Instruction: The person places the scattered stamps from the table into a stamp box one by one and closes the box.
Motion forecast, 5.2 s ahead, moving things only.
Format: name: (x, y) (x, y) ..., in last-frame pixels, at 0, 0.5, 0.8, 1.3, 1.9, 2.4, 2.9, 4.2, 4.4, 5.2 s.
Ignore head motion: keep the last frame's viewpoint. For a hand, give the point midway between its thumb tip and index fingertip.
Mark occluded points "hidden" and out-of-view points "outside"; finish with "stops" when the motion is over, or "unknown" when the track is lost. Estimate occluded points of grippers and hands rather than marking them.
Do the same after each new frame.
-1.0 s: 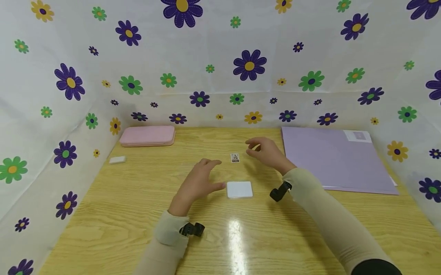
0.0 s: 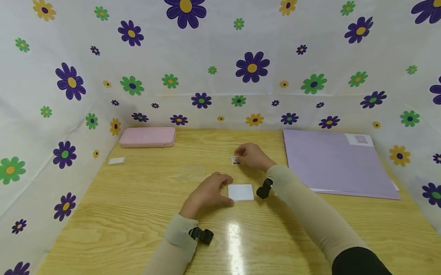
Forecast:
stamp with brown picture: (236, 160) (235, 160) (236, 160) (234, 161) (235, 160) (237, 166) (237, 178) (234, 192) stops
right hand: (237, 155) (236, 157) (237, 157) (238, 156) (239, 156) (240, 161) (240, 171) (236, 185) stops

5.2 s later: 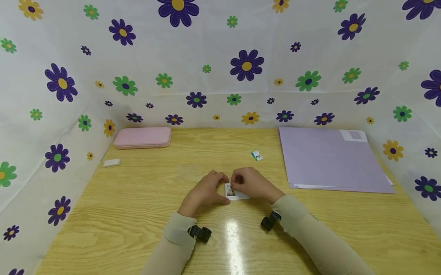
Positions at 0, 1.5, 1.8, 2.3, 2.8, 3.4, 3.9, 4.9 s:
right hand: (232, 183) (256, 155) (258, 156) (259, 156) (258, 157) (257, 155) (255, 158) (256, 159)

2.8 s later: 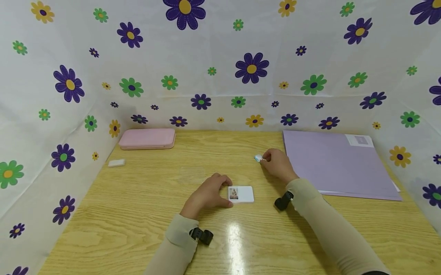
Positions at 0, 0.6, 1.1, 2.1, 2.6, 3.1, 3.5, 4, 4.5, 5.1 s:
white stamp with blue-green stripe: (259, 159) (256, 164) (256, 164) (257, 165) (258, 165) (257, 166) (254, 171) (252, 178) (249, 186) (246, 191)
right hand: (262, 159) (261, 158) (259, 161) (260, 162) (260, 161) (259, 164) (256, 167) (253, 174) (250, 181) (247, 186)

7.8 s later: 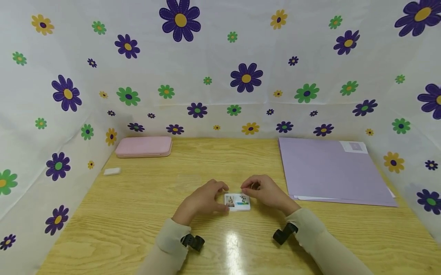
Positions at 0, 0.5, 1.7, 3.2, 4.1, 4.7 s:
clear plastic box lid: (188, 183) (188, 183) (188, 183) (190, 185) (210, 194) (234, 199)
left hand: (230, 198) (217, 184) (186, 180) (185, 184) (205, 193) (225, 196)
right hand: (242, 187) (235, 182) (203, 180) (199, 184) (219, 190) (241, 195)

